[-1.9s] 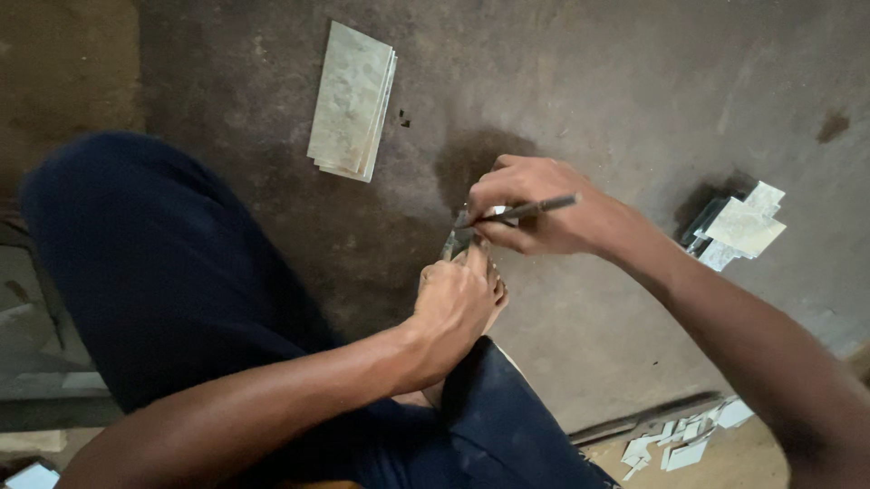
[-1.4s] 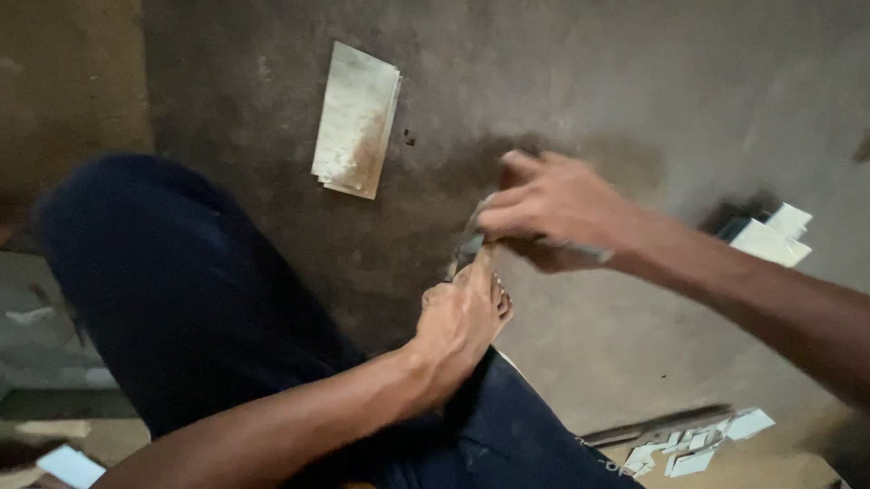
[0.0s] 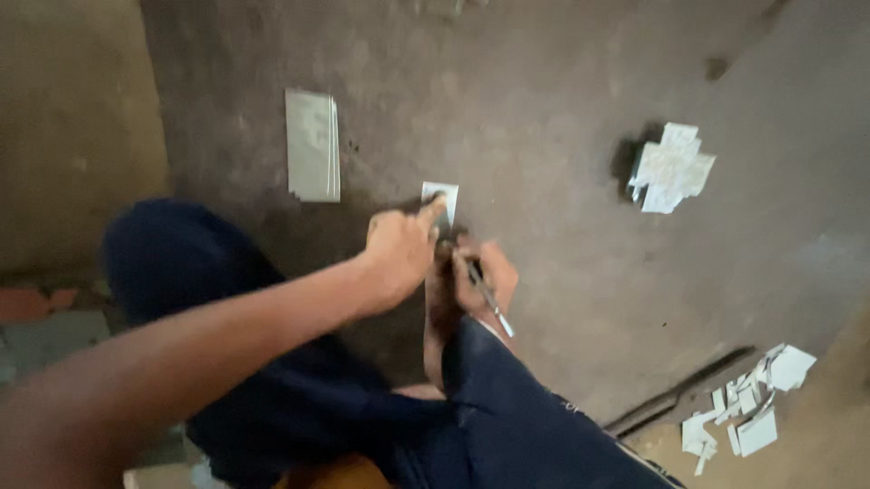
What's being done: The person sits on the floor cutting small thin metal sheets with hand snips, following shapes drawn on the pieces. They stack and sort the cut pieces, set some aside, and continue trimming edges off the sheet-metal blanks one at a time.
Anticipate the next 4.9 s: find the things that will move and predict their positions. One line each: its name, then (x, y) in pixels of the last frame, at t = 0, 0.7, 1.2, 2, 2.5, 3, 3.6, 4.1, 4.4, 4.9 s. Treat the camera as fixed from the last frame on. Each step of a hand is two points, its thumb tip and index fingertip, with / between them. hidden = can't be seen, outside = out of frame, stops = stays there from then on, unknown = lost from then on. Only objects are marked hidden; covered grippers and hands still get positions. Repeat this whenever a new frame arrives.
metal scriber: (487, 296) (389, 186) (377, 180) (533, 215) (527, 224) (514, 213) (491, 150) (466, 204) (477, 185) (506, 154)
small grey metal template: (440, 220) hidden hidden hidden hidden hidden (443, 198) (439, 219) (436, 232) (435, 217)
narrow shiny metal blank: (439, 205) hidden hidden hidden hidden hidden (449, 188) (435, 240) (442, 229) (451, 211)
left hand: (407, 258)/(425, 231) (417, 245)/(414, 207) (406, 211)/(393, 171) (472, 171)/(439, 165) unknown
right hand: (456, 253)/(464, 251) (413, 176)/(415, 160) (414, 188)/(416, 179) (523, 213)/(481, 216) (504, 207)/(507, 207) (492, 203)/(497, 195) (453, 181)/(448, 166) (458, 216)/(444, 204) (456, 201)/(447, 192) (463, 174)/(465, 165)

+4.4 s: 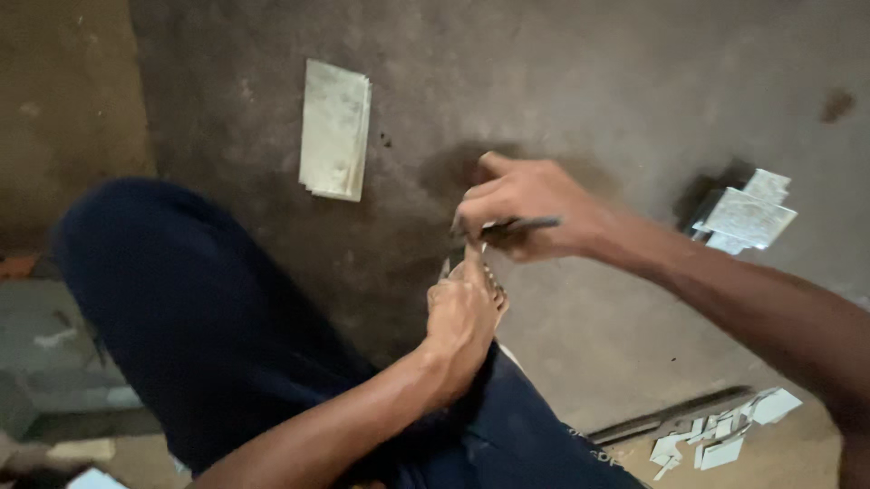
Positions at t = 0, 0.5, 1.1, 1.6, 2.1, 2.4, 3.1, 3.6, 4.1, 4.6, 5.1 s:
metal scriber: (517, 225) (559, 201) (535, 277) (593, 293) (532, 295) stops
small grey metal template: (455, 253) (458, 241) (469, 227) (459, 238) (459, 238) (459, 238) (459, 238) (460, 246) (461, 253) (15, 364) hidden
narrow shiny metal blank: (461, 244) (475, 231) (468, 206) (469, 220) (329, 97) hidden hidden hidden hidden hidden hidden
stack of narrow metal sheets: (334, 130) (334, 130) (334, 130) (334, 130) (334, 130) (379, 183) (528, 196) (575, 215) (747, 214) (740, 208) (740, 208)
left hand: (483, 296)/(476, 287) (488, 295)/(480, 266) (427, 275)/(450, 239) (456, 211)/(460, 196) (328, 139)/(334, 33) (393, 153)/(385, 120) (481, 174)/(489, 151) (481, 216)/(493, 182) (445, 235)/(453, 219) (35, 344)/(18, 334) outside
right hand: (489, 241)/(482, 234) (504, 215)/(510, 209) (496, 247)/(505, 249) (565, 284)/(568, 279) (556, 274)/(572, 249) (458, 259)/(480, 214) (561, 236)/(566, 213) (608, 248)/(606, 243) (718, 258)/(713, 251) (657, 247)/(657, 237) (629, 252)/(631, 240)

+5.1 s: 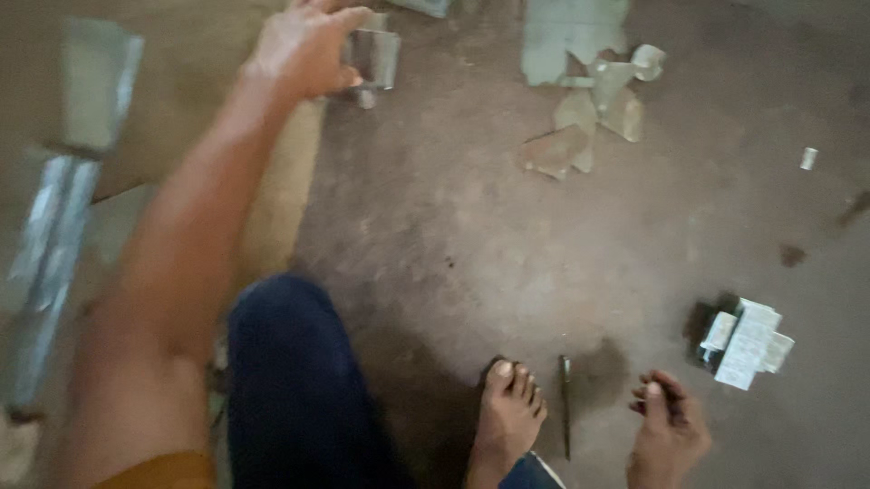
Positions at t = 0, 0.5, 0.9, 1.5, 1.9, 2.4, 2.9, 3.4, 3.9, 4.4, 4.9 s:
stack of wide metal sheets: (364, 57) (367, 71) (381, 108) (434, 230) stops
rusty peaked metal template: (552, 151) (552, 151) (560, 183) (577, 300) (543, 306) (549, 321) (538, 325) (531, 323) stops
wide shiny metal blank: hidden hidden hidden hidden (420, 217) (511, 308) (534, 320) stops
left hand: (369, 81)/(380, 10) (370, 104)/(379, 30) (386, 126)/(385, 91) (405, 233)/(382, 196) (397, 203)/(373, 188) (500, 313)/(492, 302) (501, 311)/(499, 293) (498, 323)/(502, 295) (499, 336)/(505, 307) (501, 336)/(508, 310) (498, 335)/(504, 304)
right hand: (655, 385)/(656, 374) (573, 205)/(579, 167) (572, 200)/(556, 168) (613, 319)/(623, 313) (573, 328)/(581, 317) (572, 333)/(575, 326) (567, 344)/(571, 334) (563, 336)/(575, 319) (542, 349)/(561, 323) stops

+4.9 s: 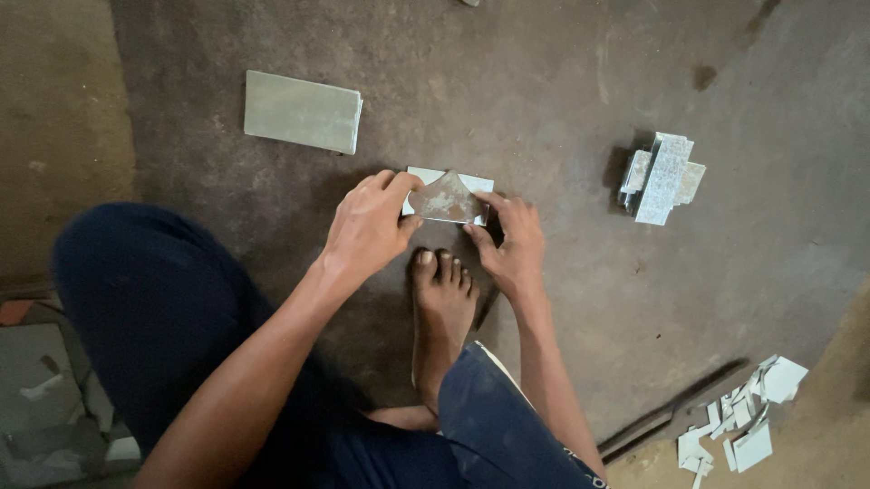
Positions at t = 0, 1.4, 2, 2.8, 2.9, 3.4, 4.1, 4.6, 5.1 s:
metal scriber: (485, 308) (511, 266) (508, 255) (508, 315) (507, 323) (522, 301) (425, 235) (419, 264) (442, 233)
rusty peaked metal template: (446, 200) (430, 249) (431, 253) (429, 256) (430, 257) (434, 256) hidden hidden (419, 268)
wide shiny metal blank: (449, 194) (434, 243) (434, 248) (433, 252) (434, 251) (438, 248) (423, 267) (426, 267) (430, 267)
left hand: (416, 223)/(414, 187) (460, 304)/(449, 254) (453, 305)/(448, 259) (450, 301)/(450, 266) (451, 300)/(449, 266) (454, 297)/(451, 259) (475, 325)/(466, 309) (466, 332)/(461, 295) (458, 316)/(449, 279)
right hand: (469, 228)/(481, 196) (484, 248)/(483, 241) (480, 248)/(479, 244) (480, 290)/(490, 291) (475, 291)/(484, 293) (481, 281)/(486, 277) (411, 271)/(414, 254) (444, 276)/(409, 266) (437, 250)/(405, 234)

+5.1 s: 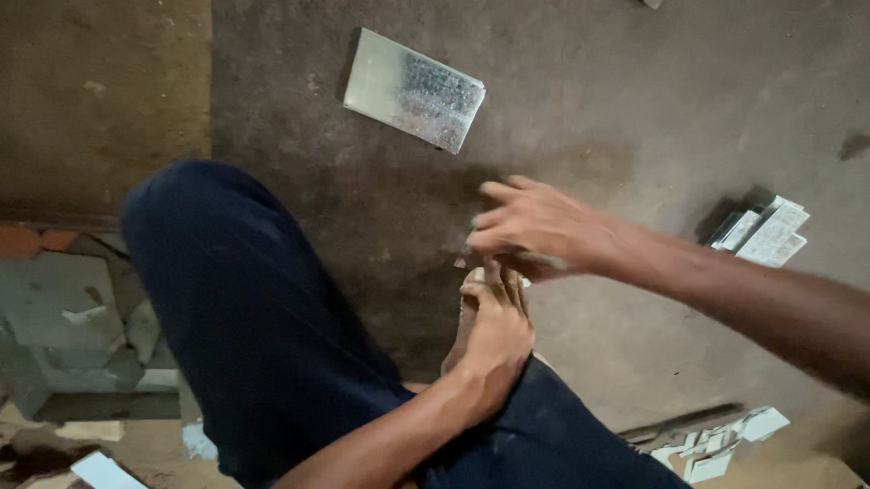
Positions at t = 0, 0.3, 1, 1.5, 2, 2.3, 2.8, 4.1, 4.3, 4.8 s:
metal scriber: (530, 258) (590, 272) (553, 343) stops
rusty peaked metal template: (476, 262) (491, 254) (505, 247) stops
wide shiny metal blank: (487, 264) (499, 251) (527, 212) (397, 174) (402, 184) (406, 186) (425, 195) (420, 195) (420, 195) (427, 195)
small bunch of shiny metal blanks: hidden hidden hidden (420, 74) (416, 176) (415, 181) (439, 161) (454, 161) (457, 167) (461, 177)
left hand: (505, 322)/(502, 281) (507, 303)/(511, 263) (494, 229)/(446, 134) (413, 176)/(352, 91) (417, 180)/(322, 70) (430, 189)/(342, 77) (440, 195)/(365, 74) (440, 200)/(375, 85) (442, 201)/(382, 87) (448, 203)/(416, 88)
right hand: (511, 264)/(485, 243) (563, 262)/(558, 250) (554, 254)/(559, 243) (465, 81)/(478, 51) (459, 108)/(490, 64) (522, 91)/(527, 87) (473, 185)/(466, 183) (471, 206)/(490, 182) (483, 211)/(492, 186) (493, 227)/(490, 198)

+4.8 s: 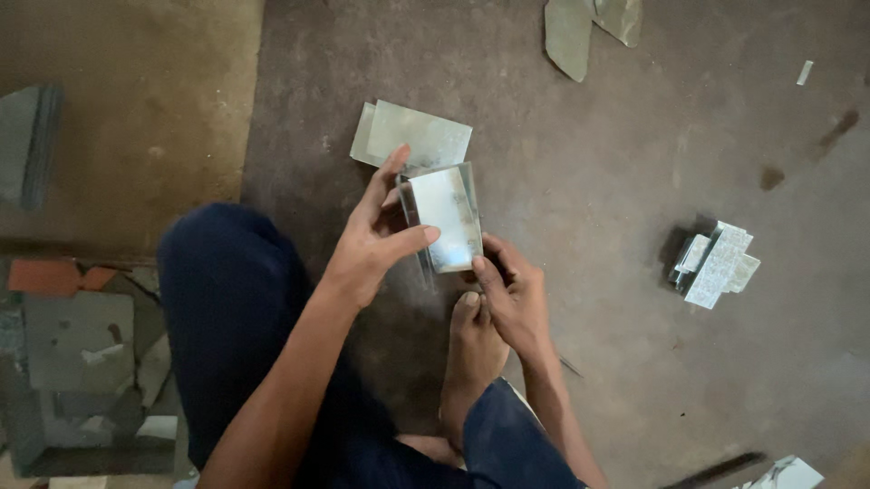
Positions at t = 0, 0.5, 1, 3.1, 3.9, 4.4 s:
wide shiny metal blank: (416, 231) (487, 237) (494, 251) hidden (538, 256) (726, 271)
small bunch of shiny metal blanks: (444, 217) (491, 237) (497, 250) hidden (541, 256) (726, 271)
left hand: (433, 233)/(404, 150) (479, 248)/(467, 174) (458, 231)/(461, 205) (485, 225)/(494, 201) (495, 261)/(494, 226) (405, 159)/(403, 117)
right hand: (475, 260)/(471, 237) (504, 274)/(511, 265) (523, 275)/(534, 264) (566, 222)/(575, 198) (583, 272)/(585, 265) (771, 272)/(761, 264)

